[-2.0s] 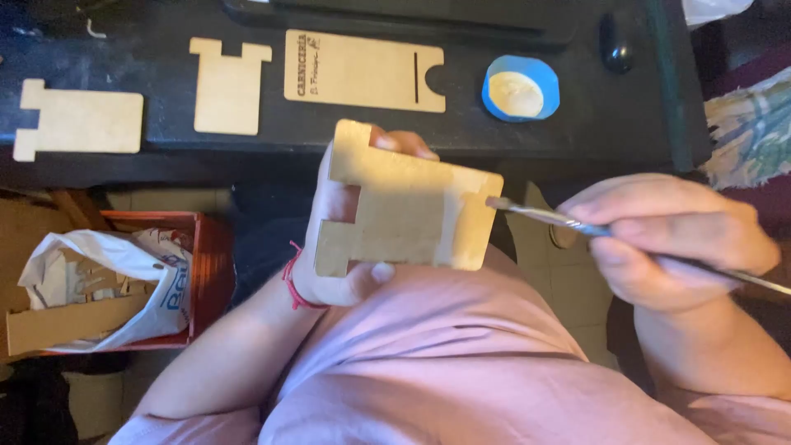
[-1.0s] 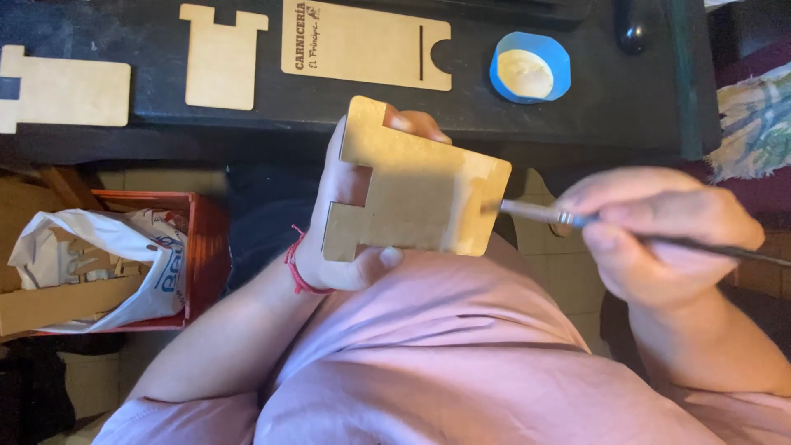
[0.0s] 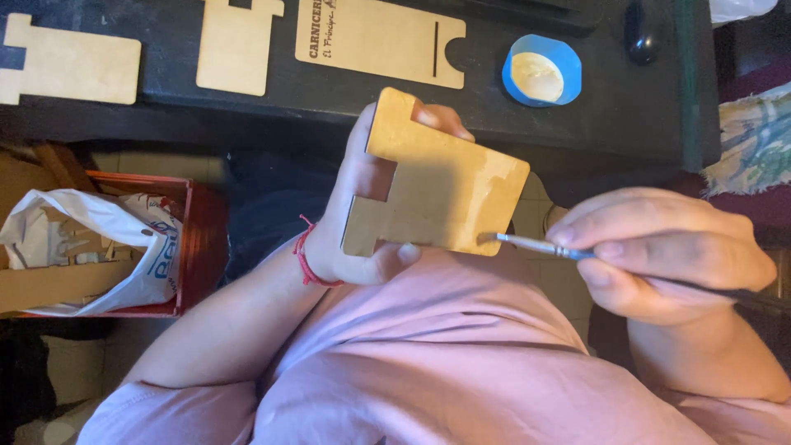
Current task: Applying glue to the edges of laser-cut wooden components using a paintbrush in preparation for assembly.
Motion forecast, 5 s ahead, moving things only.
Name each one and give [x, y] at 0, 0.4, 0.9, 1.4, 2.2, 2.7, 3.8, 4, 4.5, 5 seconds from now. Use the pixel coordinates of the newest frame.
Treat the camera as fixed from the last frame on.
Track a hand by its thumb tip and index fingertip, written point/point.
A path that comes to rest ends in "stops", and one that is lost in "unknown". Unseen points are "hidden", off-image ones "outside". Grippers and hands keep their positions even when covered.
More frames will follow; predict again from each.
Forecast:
notched wooden piece: [435, 183] [433, 186] [430, 184] [433, 184] [434, 194] [431, 196] [427, 197] [423, 192] stops
paintbrush: [643, 269] [618, 297] [612, 249] [620, 285] [646, 195] [673, 219] [659, 225] [619, 314] [643, 288] [624, 308]
left hand: [412, 248]/[421, 127] [411, 250]/[425, 130] [406, 243]/[418, 121] [414, 246]/[426, 123] [408, 256]/[425, 137] [407, 253]/[426, 136] [405, 260]/[422, 139] [399, 252]/[416, 134] [402, 242]/[413, 129] [394, 246]/[419, 127]
right hand: [579, 268]/[614, 252] [562, 297]/[580, 279] [570, 241]/[589, 235] [559, 288]/[575, 266] [597, 182]/[624, 174] [611, 215]/[646, 199] [603, 214]/[632, 195] [553, 306]/[574, 292] [580, 274]/[607, 267] [554, 297]/[572, 287]

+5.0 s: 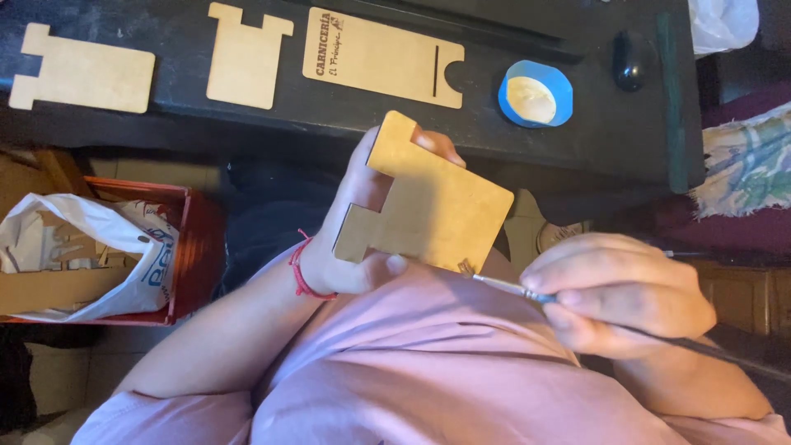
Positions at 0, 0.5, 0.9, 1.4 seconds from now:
paintbrush: [612, 321] [636, 288] [638, 267] [580, 315]
right hand: [546, 310]/[563, 301] [596, 274]/[618, 261] [593, 243]/[620, 233] [528, 303]/[548, 304]

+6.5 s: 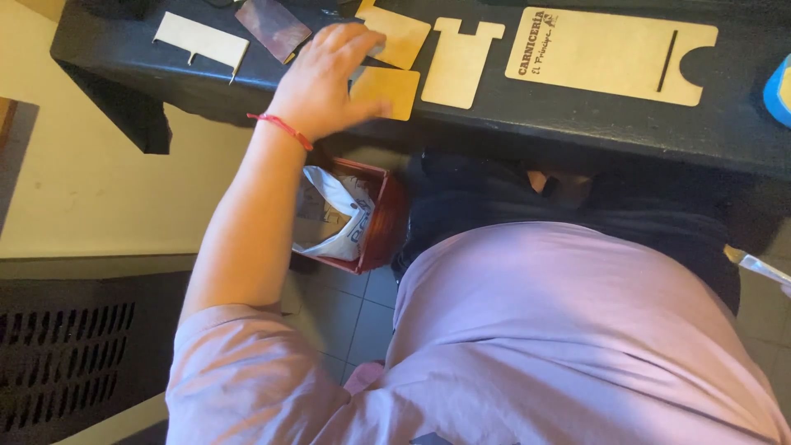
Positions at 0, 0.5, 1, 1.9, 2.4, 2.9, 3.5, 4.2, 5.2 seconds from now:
notched wooden piece: [393, 33] [393, 42] outside [649, 108] [655, 97] [656, 101] [654, 108] [639, 114] [630, 120]
paintbrush: hidden hidden outside [732, 211] outside outside outside outside outside
left hand: [388, 107]/[380, 41] [346, 55]/[408, 3] [424, 58]/outside [629, 179]/[711, 18] [613, 182]/outside [614, 171]/outside [613, 182]/[731, 4] [600, 183]/[709, 4] [595, 187]/[693, 8]

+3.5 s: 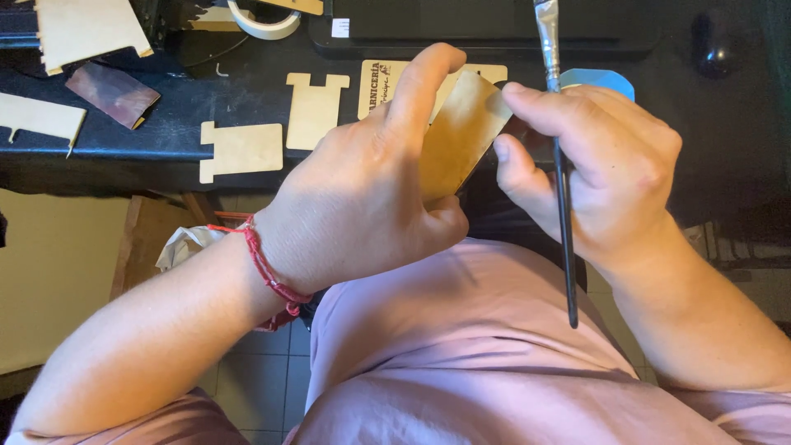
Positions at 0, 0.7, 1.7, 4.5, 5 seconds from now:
notched wooden piece: [460, 136] [453, 142] [452, 146] [243, 87] [248, 83]
paintbrush: [559, 155] [547, 162] [550, 169] hidden hidden
left hand: [430, 200]/[459, 66] [424, 202]/[448, 66] [423, 206]/[443, 68] [216, 95]/[217, 75] [185, 182]/[194, 204]
right hand: [505, 130]/[511, 95] [501, 136]/[509, 102] [512, 121]/[504, 116] unknown

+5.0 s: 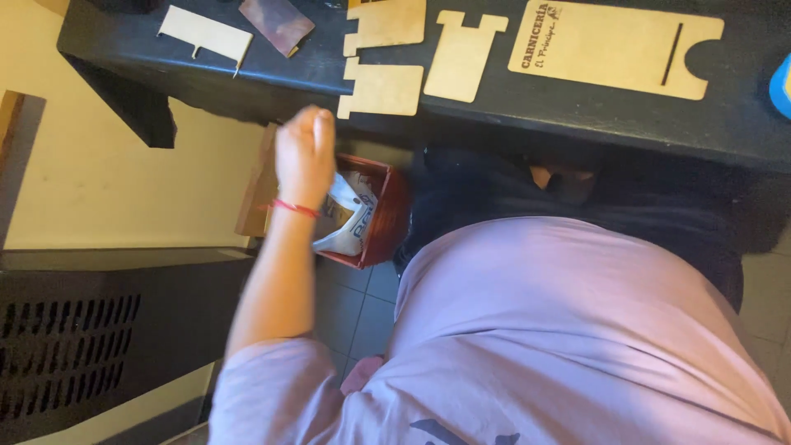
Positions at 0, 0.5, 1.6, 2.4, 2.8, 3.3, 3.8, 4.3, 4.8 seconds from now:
notched wooden piece: [382, 89] [380, 95] [481, 200] [567, 221] [563, 226] [560, 225] [564, 228] stops
left hand: [320, 115]/[324, 138] [384, 133]/[378, 114] [446, 177]/[465, 161] [486, 172]/[572, 164] [470, 181]/[590, 173] [487, 179]/[595, 188] [491, 181]/[597, 189] [499, 185]/[600, 191] [520, 195]/[595, 195]

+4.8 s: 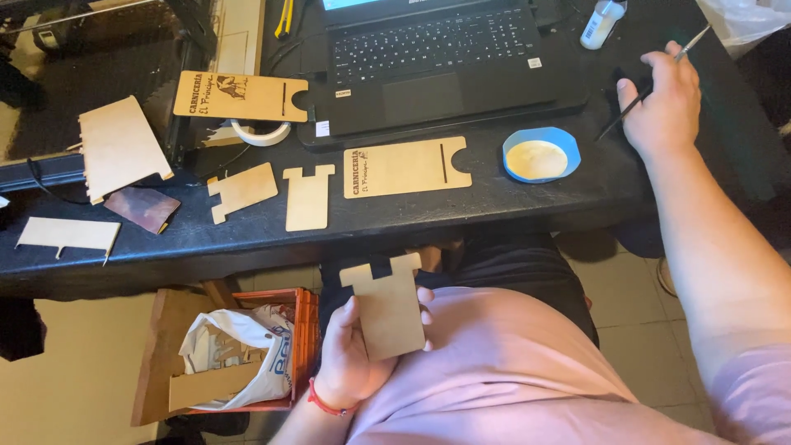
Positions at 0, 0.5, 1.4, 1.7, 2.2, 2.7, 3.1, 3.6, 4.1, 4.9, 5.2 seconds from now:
notched wooden piece: [387, 308] [440, 273] [475, 214] [437, 221] [442, 210] [437, 204] [435, 206] [447, 201] [426, 219] [387, 244] [395, 261]
paintbrush: [653, 83] [631, 168] [613, 212] [573, 254] [583, 251] [585, 261] [576, 262] [580, 252] [561, 263] [675, 139] [624, 113]
left hand: [353, 298]/[412, 277] [425, 277]/[431, 281] [415, 227]/[405, 166] [392, 217]/[386, 170] [407, 203]/[400, 173] [413, 186]/[407, 161] [413, 184]/[406, 160] [364, 190]/[412, 162] [387, 262]/[399, 159] [335, 253]/[388, 196] [363, 285]/[367, 220]
right hand: [627, 82]/[645, 59] [584, 142]/[574, 120] [545, 196]/[548, 179] [508, 262]/[523, 258] [535, 226]/[536, 223] [527, 229]/[521, 243] [522, 228]/[517, 243] [525, 221]/[528, 231] [502, 261]/[506, 261] [636, 127]/[628, 121] [601, 116]/[596, 124]

